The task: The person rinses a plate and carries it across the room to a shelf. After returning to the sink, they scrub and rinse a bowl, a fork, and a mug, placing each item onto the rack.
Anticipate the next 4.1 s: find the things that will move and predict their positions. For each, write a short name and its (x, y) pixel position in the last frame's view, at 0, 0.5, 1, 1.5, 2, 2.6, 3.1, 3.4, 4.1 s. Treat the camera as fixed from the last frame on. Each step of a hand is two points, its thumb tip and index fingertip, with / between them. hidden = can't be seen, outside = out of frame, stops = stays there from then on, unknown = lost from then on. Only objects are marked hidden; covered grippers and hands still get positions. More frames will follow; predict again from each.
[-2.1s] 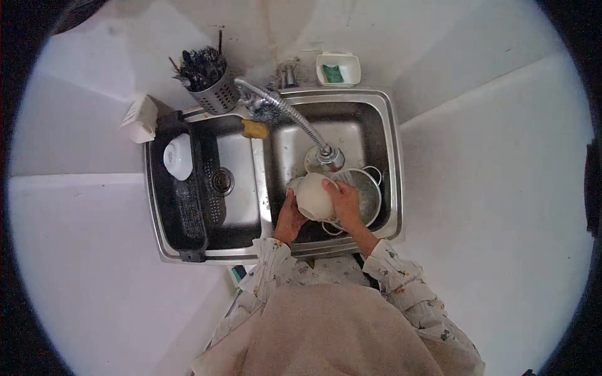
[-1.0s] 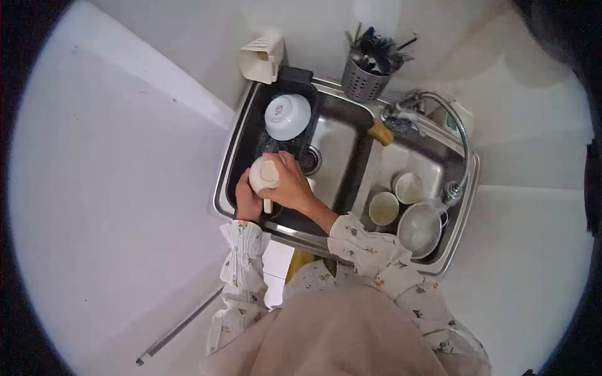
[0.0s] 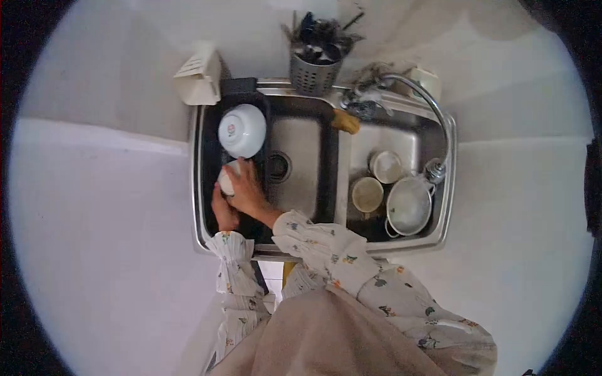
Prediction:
cream ceramic mug: (367, 195) (367, 195) (361, 188) (384, 192) (393, 194) (380, 203) (389, 196) (388, 199) (384, 200)
green and yellow sponge: (416, 87) (416, 87) (416, 87) (416, 87) (416, 87) (418, 83) (406, 194) (383, 205) (382, 205)
left hand: (218, 181)/(229, 173) (232, 190)/(224, 185) (298, 191)/(292, 182) (380, 192)/(368, 182) (385, 185)/(384, 178) (360, 202)/(363, 192) (366, 187)/(380, 183) stops
right hand: (230, 191)/(227, 162) (351, 195)/(355, 187) (356, 196)/(359, 192) (402, 180)/(389, 179) (430, 183)/(427, 179) (414, 81)/(418, 80) (416, 190)/(409, 186) (384, 205)/(381, 198) (383, 207)/(379, 198)

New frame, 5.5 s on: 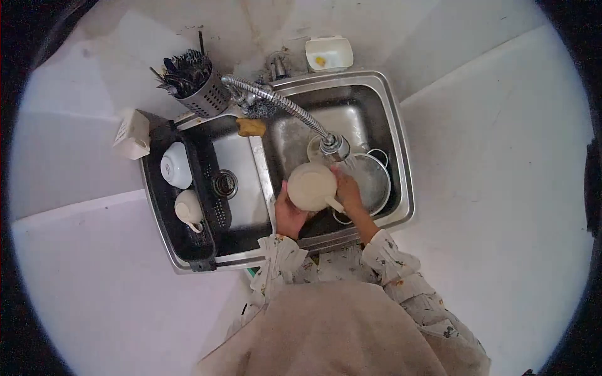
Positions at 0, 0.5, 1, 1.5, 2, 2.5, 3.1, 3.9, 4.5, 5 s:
cream ceramic mug: (311, 187) (315, 190) (312, 199) (300, 188) (301, 186) (300, 194) (302, 186) (298, 185) (344, 167) (356, 170)
green and yellow sponge: hidden hidden (312, 167) (327, 179) (317, 174) (312, 188) (332, 142) (356, 88) (324, 59) (324, 59)
left hand: (283, 180)/(300, 172) (311, 189)/(313, 182) (297, 189)/(303, 182) (290, 187)/(294, 178) (277, 182)/(288, 172) (277, 185)/(291, 177) (306, 192)/(287, 175) (277, 180)/(286, 174) (326, 162)/(330, 160) (336, 143)/(343, 136)
right hand: (332, 167)/(328, 173) (325, 178)/(323, 166) (316, 170)/(314, 165) (326, 180)/(329, 178) (326, 184)/(326, 174) (322, 191)/(319, 184) (329, 183)/(330, 184) (354, 85)/(357, 83) (343, 158)/(344, 143) (371, 147)/(358, 151)

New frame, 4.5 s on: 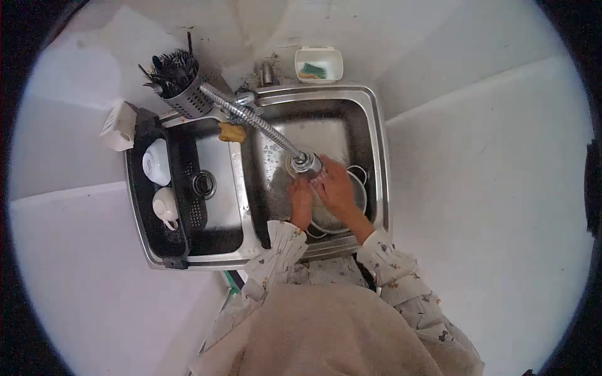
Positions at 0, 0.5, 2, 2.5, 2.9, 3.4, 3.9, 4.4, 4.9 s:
cream ceramic mug: (166, 204) (166, 204) (166, 204) (166, 204) (166, 204) (166, 204) (166, 204) (163, 206) (175, 216)
cream ceramic mug: (320, 182) (331, 187) (315, 188) (313, 188) (327, 195) (305, 191) (276, 195) (166, 207) (138, 212)
left hand: (304, 175)/(307, 173) (314, 158)/(322, 151) (294, 172)/(309, 166) (292, 174)/(308, 172) (313, 174)/(316, 174) (287, 174)/(297, 172) (256, 176)/(269, 176) (165, 223)/(159, 222) (173, 229)/(170, 231)
right hand: (318, 174)/(321, 159) (349, 165)/(336, 167) (313, 187)/(312, 178) (310, 188)/(320, 184) (328, 164)/(325, 173) (304, 190)/(309, 172) (273, 217)/(276, 173) (171, 225)/(167, 177) (144, 223)/(131, 189)

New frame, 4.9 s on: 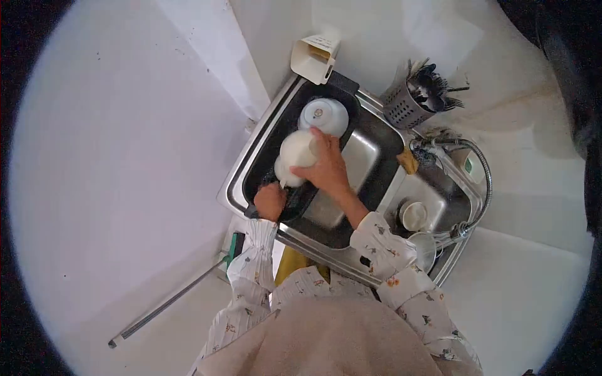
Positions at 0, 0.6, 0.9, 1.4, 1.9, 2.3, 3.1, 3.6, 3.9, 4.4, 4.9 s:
cream ceramic mug: (300, 151) (281, 170) (281, 171) (278, 178) (281, 177) (283, 172) (296, 157) (295, 159) (296, 161) (301, 161) (305, 160)
left hand: (285, 187)/(278, 186) (275, 198)/(267, 199) (266, 177)/(262, 174) (277, 172)/(265, 157) (275, 168)/(266, 156) (264, 166)/(267, 159) (298, 185)/(272, 161) (293, 181)/(268, 161) (295, 182)/(273, 160) (301, 182)/(282, 158) (301, 184)/(284, 161)
right hand: (296, 167)/(316, 126) (275, 187)/(278, 147) (274, 188)/(279, 149) (279, 191)/(290, 160) (279, 194)/(293, 165) (274, 187)/(277, 149) (285, 165)/(303, 128) (283, 162)/(308, 131) (288, 167)/(307, 135) (330, 169)/(338, 156) (398, 213)/(403, 211)

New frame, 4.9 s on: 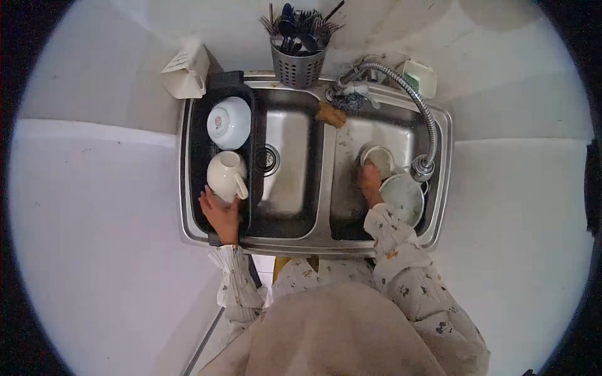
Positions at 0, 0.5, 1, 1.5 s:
cream ceramic mug: (377, 162) (357, 162) (376, 194) (370, 195)
left hand: (235, 196)/(208, 185) (328, 189)/(315, 174) (369, 192)/(357, 183) (363, 196)/(351, 175)
right hand: (359, 168)/(365, 163) (370, 163)/(367, 159) (383, 219)/(380, 211) (412, 77)/(412, 73)

